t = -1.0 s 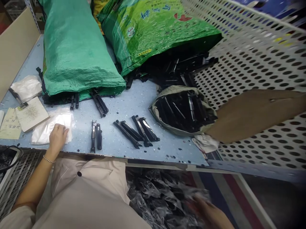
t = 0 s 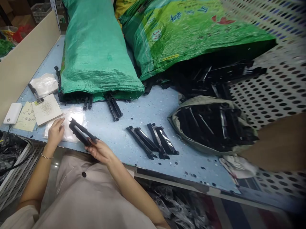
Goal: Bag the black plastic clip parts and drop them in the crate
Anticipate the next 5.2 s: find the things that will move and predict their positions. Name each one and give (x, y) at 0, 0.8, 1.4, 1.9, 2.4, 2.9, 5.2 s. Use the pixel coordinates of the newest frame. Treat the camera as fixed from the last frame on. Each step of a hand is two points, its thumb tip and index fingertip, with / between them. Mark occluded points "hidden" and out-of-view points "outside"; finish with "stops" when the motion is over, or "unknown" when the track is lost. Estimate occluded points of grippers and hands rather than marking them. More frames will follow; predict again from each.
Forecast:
pair of black plastic clips: (83, 133) (87, 130) (142, 148) (180, 180) outside hidden hidden
small clear plastic bag: (68, 126) (83, 127) (132, 136) (171, 175) outside hidden hidden
left hand: (63, 126)/(65, 119) (79, 142)/(86, 132) (111, 146)/(119, 139) (111, 166)/(127, 166) (79, 128)/(75, 125) (75, 129)/(74, 130) (81, 129)/(80, 124)
right hand: (88, 139)/(86, 139) (88, 140)/(89, 135) (138, 156)/(128, 151) (189, 198)/(188, 198) (204, 228)/outside (150, 145)/(150, 143) (205, 217)/outside

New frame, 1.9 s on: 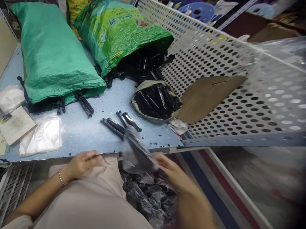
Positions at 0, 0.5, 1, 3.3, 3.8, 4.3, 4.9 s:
pair of black plastic clips: (140, 153) (169, 198) hidden hidden hidden hidden hidden
pair of black plastic clips: (129, 122) (129, 122) (129, 122) (129, 122) (129, 122) (108, 115) (81, 128)
small clear plastic bag: (137, 151) (168, 199) hidden hidden hidden hidden hidden
left hand: (91, 162)/(101, 157) (57, 136)/(53, 134) (53, 137)/(53, 139) (59, 136)/(57, 131) (52, 134)/(47, 137) (53, 136)/(52, 138) (50, 135)/(46, 135)
right hand: (149, 164)/(151, 165) (169, 182)/(172, 190) (120, 131)/(121, 130) (167, 174)/(171, 184) (131, 124)/(129, 123) (107, 118)/(108, 116) (87, 135)/(85, 134)

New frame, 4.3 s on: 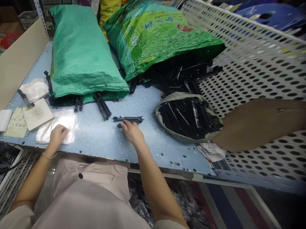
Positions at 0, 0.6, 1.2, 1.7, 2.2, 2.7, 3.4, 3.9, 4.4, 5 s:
pair of black plastic clips: (128, 121) (100, 128) (72, 136) (71, 132) (143, 156) hidden hidden hidden hidden hidden
pair of black plastic clips: (103, 107) (103, 107) (103, 107) (103, 107) (103, 107) (103, 107) (94, 116) (95, 130) (98, 134) (102, 139)
small clear plastic bag: hidden hidden (63, 129) (69, 130) (140, 154) hidden hidden hidden hidden hidden
left hand: (67, 130)/(66, 132) (65, 128)/(62, 127) (58, 128)/(60, 127) (65, 140)/(71, 130) (102, 164)/(114, 162) (92, 142)/(98, 137) (91, 125)/(87, 116) (97, 132)/(92, 118) unknown
right hand: (125, 124)/(126, 121) (102, 136)/(100, 135) (77, 143)/(79, 143) (75, 139)/(76, 139) (142, 168)/(140, 161) unknown

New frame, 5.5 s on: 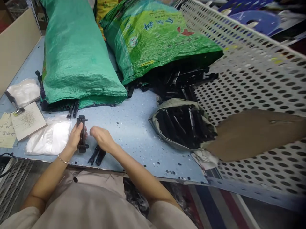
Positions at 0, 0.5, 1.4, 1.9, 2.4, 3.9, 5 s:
pair of black plastic clips: (82, 134) (89, 149) (85, 159) stops
pair of black plastic clips: (73, 110) (72, 111) (74, 133) (85, 145) (96, 155) stops
pair of black plastic clips: hidden hidden hidden hidden (72, 125) (84, 143) (92, 148)
left hand: (83, 122)/(86, 127) (90, 135)/(90, 130) (77, 123)/(78, 119) (85, 134)/(84, 130) (68, 118)/(73, 116) (81, 136)/(77, 131) (82, 134)/(78, 122)
right hand: (89, 132)/(89, 136) (74, 109)/(80, 113) (82, 134)/(85, 137) (67, 109)/(72, 109) (81, 138)/(81, 136) (67, 101)/(73, 97) (86, 127)/(86, 125)

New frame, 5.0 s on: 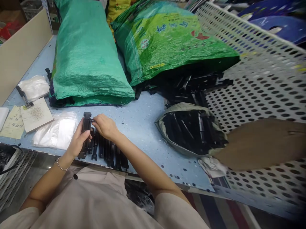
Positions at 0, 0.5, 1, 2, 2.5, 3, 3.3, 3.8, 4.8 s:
pair of black plastic clips: (86, 134) (97, 132) (102, 137) (98, 143) stops
pair of black plastic clips: hidden hidden hidden (114, 108) (94, 119) (90, 126) (89, 129) (88, 131) (100, 136)
left hand: (89, 130)/(84, 118) (90, 125)/(97, 128) (92, 134)/(104, 115) (112, 115)/(110, 112) (98, 125)/(93, 113) (92, 133)/(89, 121) (91, 133)/(91, 123) (90, 135)/(91, 127) (93, 141)/(96, 134)
right hand: (92, 123)/(92, 122) (106, 122)/(105, 123) (104, 112)/(103, 122) (123, 122)/(122, 125) (99, 133)/(100, 140) (96, 140)/(96, 144) (93, 146)/(95, 145) (92, 149)/(94, 149) (100, 150)/(98, 140)

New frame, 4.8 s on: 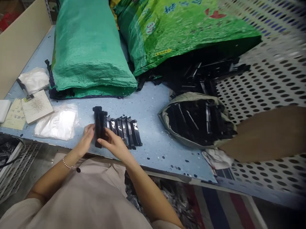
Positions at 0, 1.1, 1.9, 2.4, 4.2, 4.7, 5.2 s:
pair of black plastic clips: (96, 130) (96, 130) (96, 130) (96, 130) (66, 133) hidden hidden
pair of black plastic clips: (100, 126) (67, 133) (177, 181) hidden hidden hidden hidden
small clear plastic bag: hidden (59, 123) (171, 182) hidden hidden hidden hidden
small clear plastic bag: hidden hidden hidden (64, 121) (67, 128) hidden hidden
left hand: (92, 131)/(95, 125) (53, 127)/(57, 118) (85, 144)/(91, 135) (68, 126)/(65, 128) (61, 136)/(67, 126) (87, 145)/(92, 138) (68, 126)/(66, 126)
right hand: (99, 140)/(98, 130) (76, 133)/(69, 138) (186, 197)/(177, 186) (163, 197)/(166, 206) (74, 136)/(73, 136) unknown

